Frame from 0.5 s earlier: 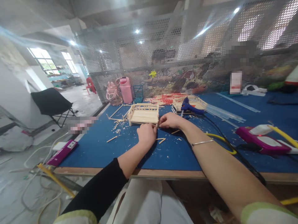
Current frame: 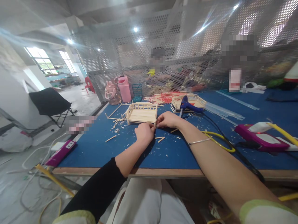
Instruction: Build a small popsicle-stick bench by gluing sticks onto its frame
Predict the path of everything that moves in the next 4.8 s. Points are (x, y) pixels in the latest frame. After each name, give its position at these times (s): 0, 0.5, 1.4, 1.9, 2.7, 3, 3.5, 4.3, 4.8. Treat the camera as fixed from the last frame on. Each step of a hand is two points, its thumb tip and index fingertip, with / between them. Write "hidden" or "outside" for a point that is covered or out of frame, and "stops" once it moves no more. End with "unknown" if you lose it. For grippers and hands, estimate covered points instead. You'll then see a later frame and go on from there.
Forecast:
thin wooden stick: (110, 139) (110, 139) (110, 139) (110, 139) (113, 136) (131, 129) (137, 137) (147, 147) (147, 146)
short wooden stick piece: hidden hidden hidden hidden hidden hidden (161, 120) (151, 122) (145, 123)
left hand: (155, 127)/(154, 128) (155, 128)/(154, 127) (153, 128)/(152, 129) (154, 130)/(154, 132) (111, 136)/(111, 138) (132, 131)/(130, 135) (158, 126)/(157, 128) (112, 122)/(112, 126) (142, 122)/(142, 128)
right hand: (158, 128)/(157, 127) (161, 127)/(157, 126) (161, 137)/(162, 136) (184, 132)/(184, 133) (206, 142)/(206, 138) (192, 124)/(190, 124) (157, 119)/(161, 122) (142, 141)/(142, 141) (146, 130)/(142, 130)

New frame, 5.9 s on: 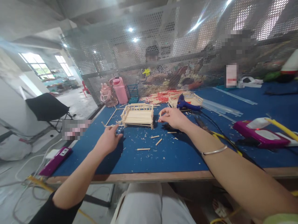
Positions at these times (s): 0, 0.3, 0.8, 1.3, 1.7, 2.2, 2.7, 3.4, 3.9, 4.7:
short wooden stick piece: (160, 119) (155, 123) (153, 124) (152, 124) hidden hidden hidden hidden hidden hidden
left hand: (121, 133)/(120, 127) (147, 130)/(146, 133) (153, 128)/(151, 130) (152, 127)/(150, 129) (150, 127)/(150, 129) (149, 128)/(148, 130) (144, 129)/(145, 129) (148, 131)/(148, 129) stops
right hand: (159, 119)/(160, 117) (155, 125)/(154, 126) (155, 127)/(153, 126) (154, 126)/(152, 125) (160, 119)/(155, 119) (154, 128)/(153, 130) (152, 130)/(152, 131) stops

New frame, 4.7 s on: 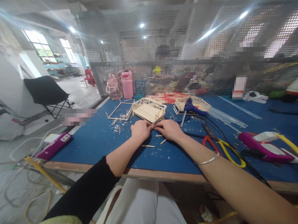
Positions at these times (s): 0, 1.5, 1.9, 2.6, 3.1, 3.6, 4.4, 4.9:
left hand: (152, 126)/(152, 128) (155, 126)/(155, 127) (151, 128)/(152, 128) (155, 125)/(152, 124) (153, 125)/(152, 124) (153, 125)/(152, 125) (137, 117)/(136, 110) (137, 114)/(137, 109)
right hand: (155, 128)/(154, 128) (153, 126)/(152, 128) (158, 123)/(157, 126) (154, 125)/(155, 128) (156, 124)/(156, 127) (156, 123)/(155, 126) (167, 115)/(167, 120) (166, 113)/(164, 118)

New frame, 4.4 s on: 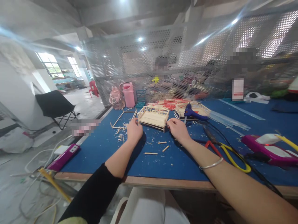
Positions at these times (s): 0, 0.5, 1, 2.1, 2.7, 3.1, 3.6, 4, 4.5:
popsicle-stick bench: (153, 118) (153, 117) (159, 114) (154, 120) (155, 118) stops
left hand: (140, 125)/(138, 119) (140, 122)/(140, 117) (140, 117)/(149, 122) (138, 122)/(140, 116) (157, 136)/(154, 126) (159, 137)/(152, 121) (156, 136)/(155, 125) (155, 134)/(152, 127) (156, 133)/(157, 133)
right hand: (168, 122)/(169, 126) (167, 120)/(165, 125) (176, 114)/(171, 118) (165, 126)/(163, 128) (163, 134)/(162, 136) (162, 133)/(161, 136) (159, 134)/(159, 136) (160, 134)/(159, 135) (159, 132)/(158, 135)

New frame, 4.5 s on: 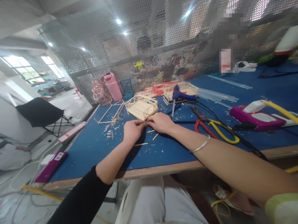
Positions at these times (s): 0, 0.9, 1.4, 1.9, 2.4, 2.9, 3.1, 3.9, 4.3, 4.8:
popsicle-stick bench: (142, 108) (141, 106) (138, 106) (132, 105) (131, 105) (130, 106) (130, 106) (141, 105) stops
left hand: (145, 124)/(145, 123) (146, 124)/(142, 120) (145, 120)/(141, 118) (137, 116)/(135, 113) (140, 115)/(135, 113) (140, 117)/(135, 113) (141, 118)/(135, 115) (140, 119)/(136, 116) (141, 120)/(138, 117) (142, 121)/(137, 116)
right hand: (147, 122)/(148, 126) (146, 120)/(143, 121) (143, 118)/(140, 119) (135, 114)/(134, 115) (134, 114)/(135, 111) (136, 115)/(135, 112) (135, 115)/(135, 114) (144, 116)/(142, 117) (138, 118)/(132, 117) (138, 117)/(133, 116)

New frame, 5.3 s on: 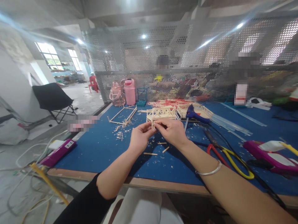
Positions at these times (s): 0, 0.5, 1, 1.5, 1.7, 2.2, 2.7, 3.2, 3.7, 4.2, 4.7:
left hand: (160, 129)/(155, 123) (159, 127)/(155, 123) (159, 128)/(156, 124) (157, 128)/(153, 126) (157, 130)/(153, 128) (151, 137)/(152, 134) (152, 134)/(151, 134) (152, 136)/(151, 135) (151, 138)/(151, 135) (152, 136)/(151, 136) (150, 137)/(150, 137)
right hand: (155, 124)/(152, 125) (154, 125)/(150, 123) (156, 124)/(152, 125) (155, 126)/(150, 125) (154, 128)/(150, 127) (154, 133)/(153, 134) (155, 133)/(156, 134) (155, 132)/(156, 133) (157, 136)/(156, 136) stops

